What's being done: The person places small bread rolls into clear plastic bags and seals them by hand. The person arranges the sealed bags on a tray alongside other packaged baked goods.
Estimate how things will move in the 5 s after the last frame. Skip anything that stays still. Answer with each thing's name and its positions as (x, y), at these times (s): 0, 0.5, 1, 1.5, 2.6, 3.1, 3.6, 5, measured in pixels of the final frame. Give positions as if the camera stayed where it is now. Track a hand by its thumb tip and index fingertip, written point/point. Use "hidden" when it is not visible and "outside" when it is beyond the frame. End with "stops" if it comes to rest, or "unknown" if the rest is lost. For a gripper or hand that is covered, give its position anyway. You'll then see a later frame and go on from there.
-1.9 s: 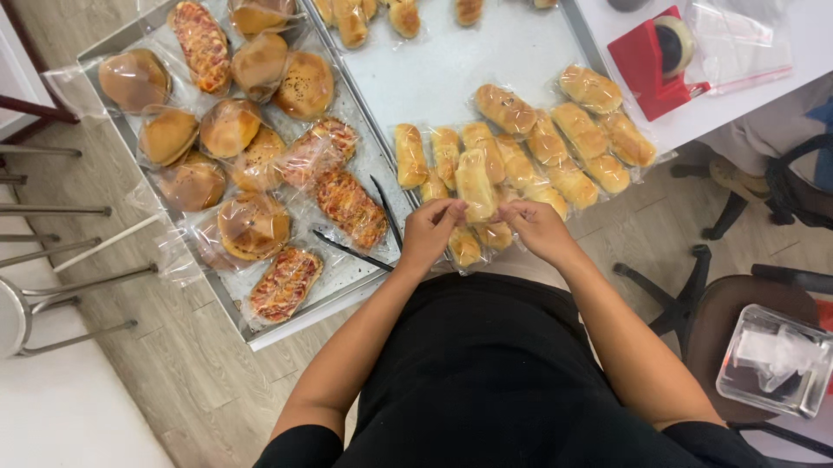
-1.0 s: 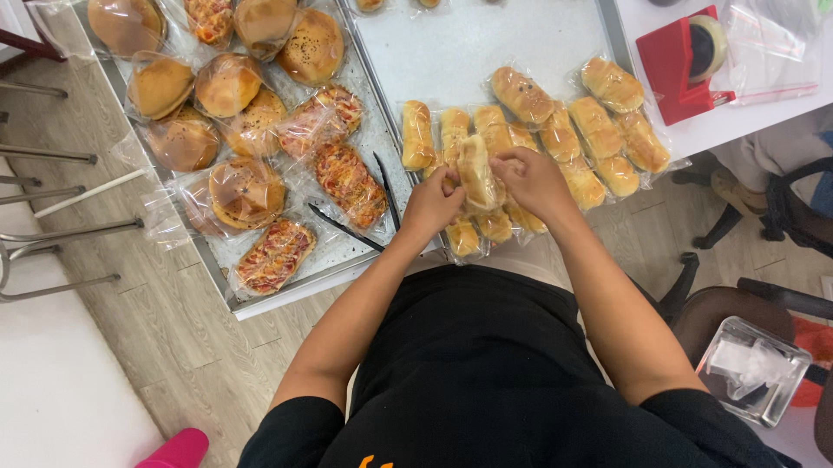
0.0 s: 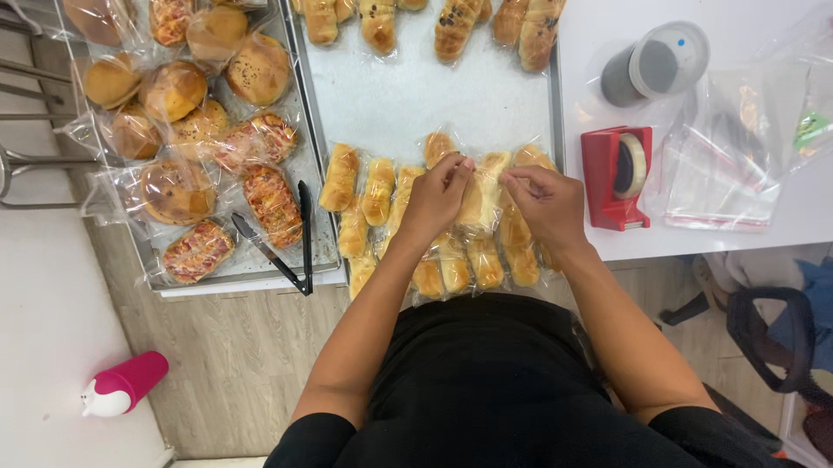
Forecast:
bagged chocolate chip bread roll: (483, 192) (493, 205) (496, 171) (495, 154) stops
bagged chocolate chip bread roll: (456, 27) (456, 27) (456, 27) (456, 27) (456, 27) (453, 18) (395, 409) (641, 442)
left hand: (471, 163)/(475, 171) (478, 188)/(480, 190) (480, 178)/(479, 154) (453, 168)/(451, 139) (300, 254)/(314, 250) (270, 296)/(285, 289) (375, 364)/(379, 330) outside
right hand: (501, 177)/(503, 170) (509, 174)/(511, 174) (519, 167)/(523, 151) (590, 199)/(557, 192) (483, 91)/(479, 84) (431, 30)/(460, 27) (400, 439)/(377, 389) outside

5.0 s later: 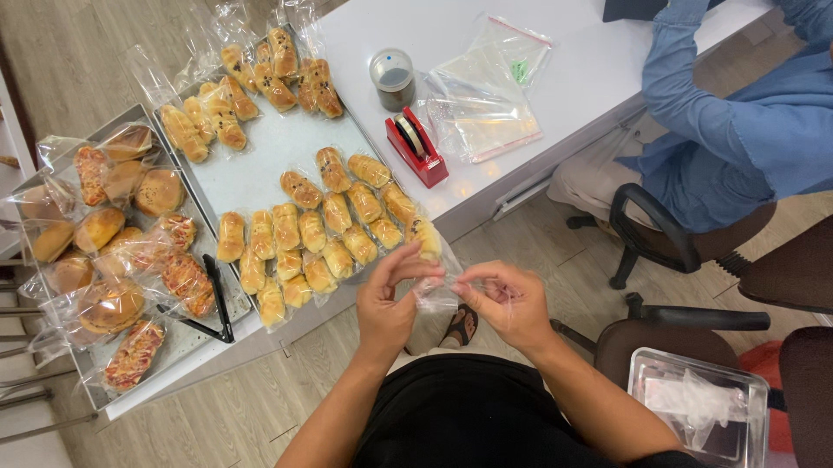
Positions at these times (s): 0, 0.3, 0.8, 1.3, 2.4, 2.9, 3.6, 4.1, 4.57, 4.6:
bagged chocolate chip bread roll: (427, 247) (457, 304) (365, 241) (291, 239) (444, 172) (441, 164) (366, 167) (231, 188) (228, 225) (228, 224)
left hand: (436, 277)/(420, 241) (435, 279)/(448, 264) (359, 260)/(368, 237) (289, 233)/(288, 206) (426, 174)/(427, 167) (437, 179)/(437, 174) (346, 156)/(341, 151) (253, 193)/(220, 164) (209, 205)/(210, 202) (208, 205)/(209, 202)
right hand: (457, 288)/(459, 277) (469, 274)/(476, 269) (400, 277)/(398, 266) (308, 253)/(309, 236) (466, 141)/(462, 143) (462, 143)/(472, 160) (485, 110)/(493, 104) (267, 193)/(268, 207) (244, 201)/(257, 205) (243, 197)/(252, 200)

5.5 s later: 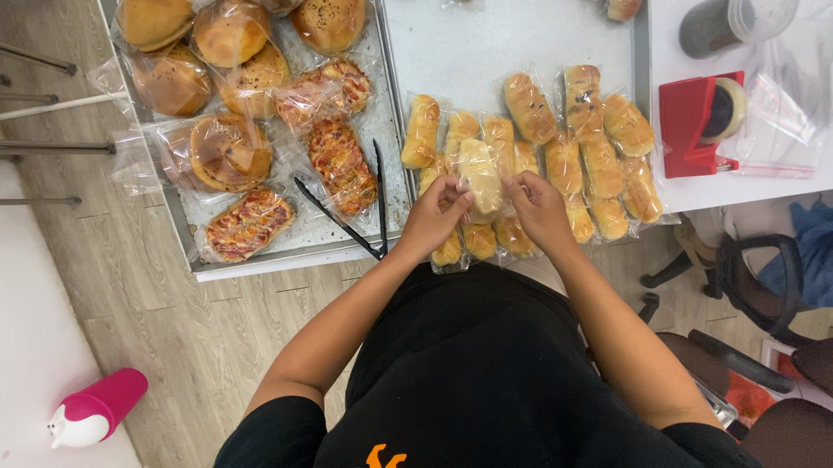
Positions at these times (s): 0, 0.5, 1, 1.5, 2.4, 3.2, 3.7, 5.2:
bagged chocolate chip bread roll: (479, 175) (475, 178) (477, 178) (557, 95) (562, 86) stops
long bagged chocolate chip roll: (623, 8) (623, 8) (623, 8) (623, 8) outside (493, 246) (440, 244) (481, 194)
left hand: (469, 194)/(463, 188) (464, 194)/(443, 159) (464, 178)/(461, 171) (545, 81)/(574, 55) (528, 197)/(552, 183) (494, 154)/(501, 134) (423, 208)/(413, 162) (532, 202)/(547, 134)
right hand: (506, 178)/(502, 193) (492, 165)/(505, 164) (491, 162)/(492, 169) (655, 97)/(645, 95) outside (519, 228)/(481, 200) (449, 238)/(451, 234) (467, 206)/(506, 147)

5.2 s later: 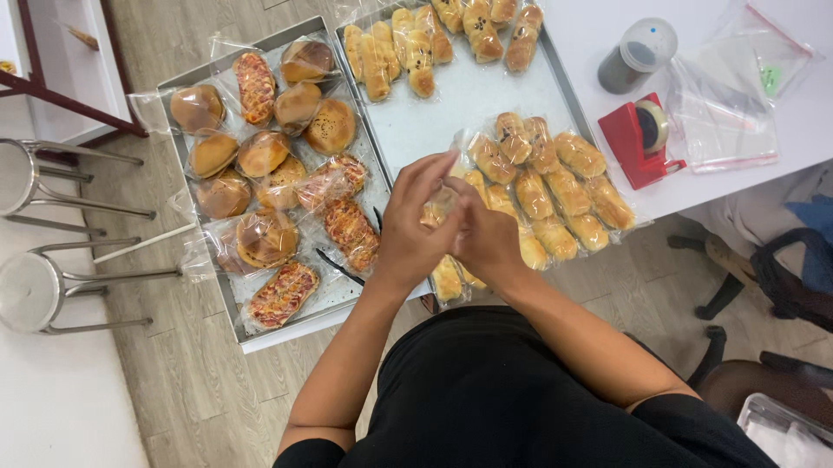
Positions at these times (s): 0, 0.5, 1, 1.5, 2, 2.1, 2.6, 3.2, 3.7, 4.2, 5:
long bagged chocolate chip roll: (440, 214) (477, 220) (477, 203) (465, 210) (451, 238) (453, 248) (458, 213) (448, 245) stops
left hand: (462, 201)/(451, 150) (480, 207)/(473, 176) (490, 197)/(482, 178) (463, 230)/(461, 221) (455, 256)/(460, 251) (456, 246)/(459, 241) (448, 224)/(450, 228) (441, 256)/(441, 256) (450, 260)/(448, 262) (446, 258)/(444, 262) (434, 257)/(434, 265)
right hand: (437, 230)/(452, 178) (488, 193)/(480, 189) (486, 176)/(486, 169) (480, 211)/(480, 211) (482, 257)/(476, 255) (474, 245)/(469, 239) (478, 234)/(474, 234) (475, 260)/(466, 271) (486, 246)/(484, 256) (521, 242)/(538, 248) (505, 251)/(497, 245)

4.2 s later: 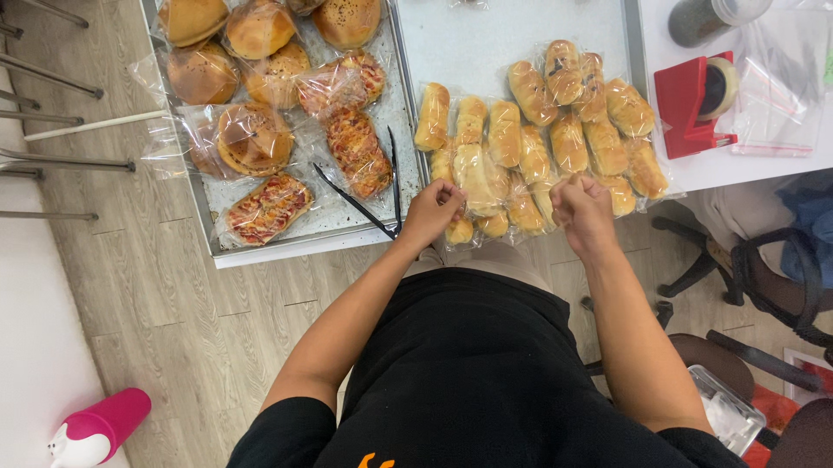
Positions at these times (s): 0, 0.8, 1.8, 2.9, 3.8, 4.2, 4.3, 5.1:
left hand: (466, 195)/(460, 200) (454, 192)/(450, 201) (457, 191)/(452, 196) (458, 192)/(457, 191) (459, 183)/(456, 172) (484, 213)/(470, 175) (477, 204)/(464, 169) (470, 176)/(467, 164)
right hand: (557, 192)/(575, 202) (528, 199)/(521, 191) (520, 218)/(520, 216) (495, 177)/(505, 176) (479, 170)/(482, 162) (513, 128)/(517, 126) (512, 127)/(518, 123) (569, 115)/(570, 155)

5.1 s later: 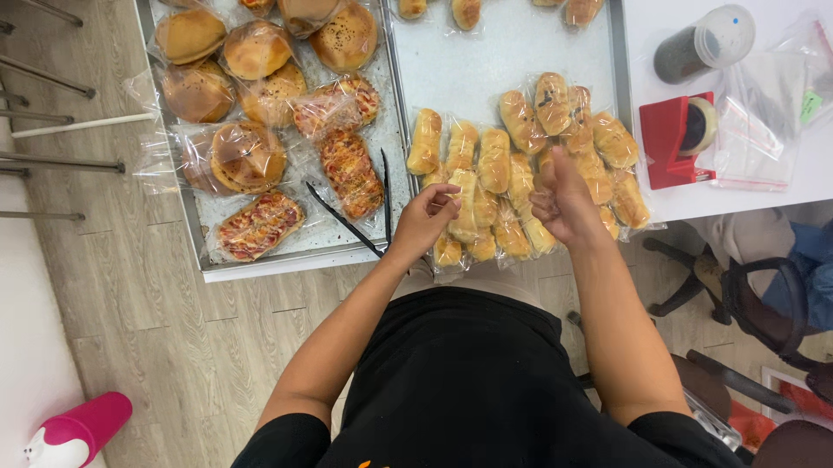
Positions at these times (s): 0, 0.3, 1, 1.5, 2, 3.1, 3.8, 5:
long bagged chocolate chip roll: (462, 205) (463, 205) (463, 205) (523, 190) (628, 68) hidden (607, 94) (607, 94)
browned bagged bread roll: (583, 12) (583, 12) (583, 12) (583, 12) (583, 12) (633, 102) (458, 164) (431, 178)
left hand: (459, 203)/(457, 191) (452, 188)/(453, 187) (446, 192)/(443, 179) (507, 203)/(510, 167) (622, 113)/(630, 118) (693, 53)/(691, 37) (444, 123)/(438, 91) (444, 156)/(428, 165)
right hand: (556, 150)/(556, 188) (486, 188)/(487, 191) (471, 188)/(477, 184) (542, 183)/(543, 174) (724, 133)/(713, 131) (703, 56)/(705, 30) (465, 126)/(466, 105) (484, 197)/(484, 171)

